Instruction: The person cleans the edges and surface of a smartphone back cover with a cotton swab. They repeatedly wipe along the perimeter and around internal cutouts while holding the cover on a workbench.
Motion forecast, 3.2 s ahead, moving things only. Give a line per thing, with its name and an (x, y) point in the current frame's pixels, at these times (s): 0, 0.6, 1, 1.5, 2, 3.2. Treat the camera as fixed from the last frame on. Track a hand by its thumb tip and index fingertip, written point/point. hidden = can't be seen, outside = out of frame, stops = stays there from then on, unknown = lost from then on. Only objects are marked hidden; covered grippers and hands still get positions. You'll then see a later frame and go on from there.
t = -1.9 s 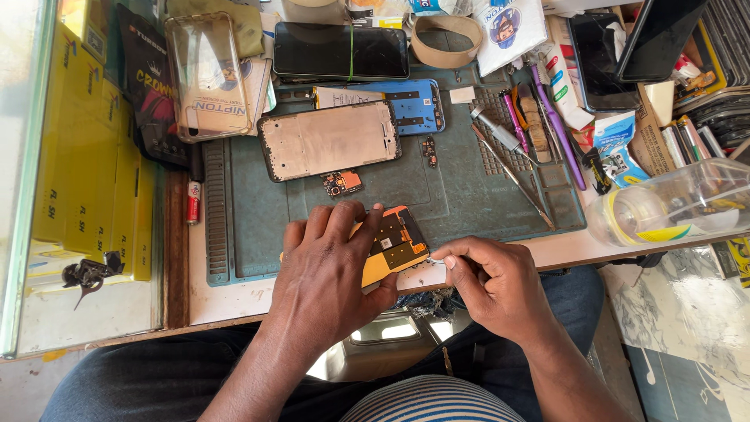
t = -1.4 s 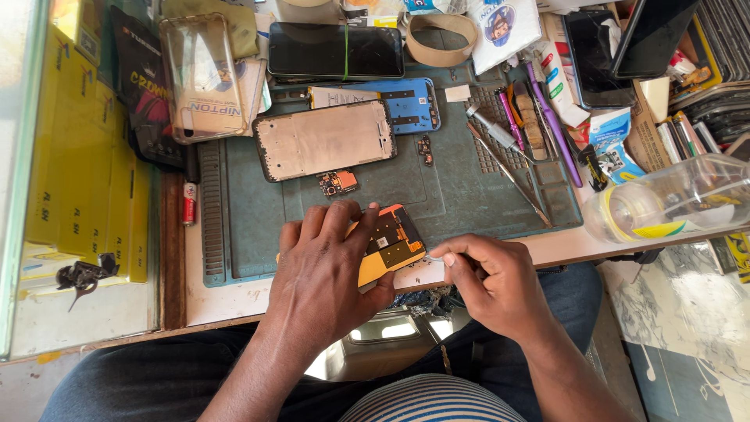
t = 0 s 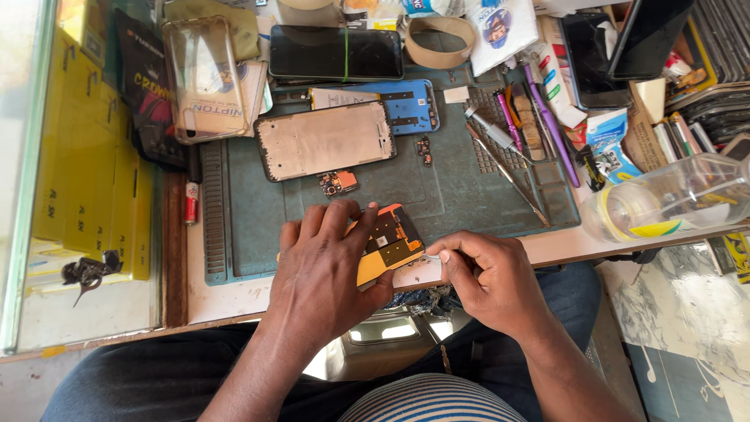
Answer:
left hand: (388, 280)/(368, 209) (386, 280)/(369, 208) (386, 280)/(369, 207) (387, 280)/(370, 207) (387, 280)/(370, 208) (368, 285)/(358, 218)

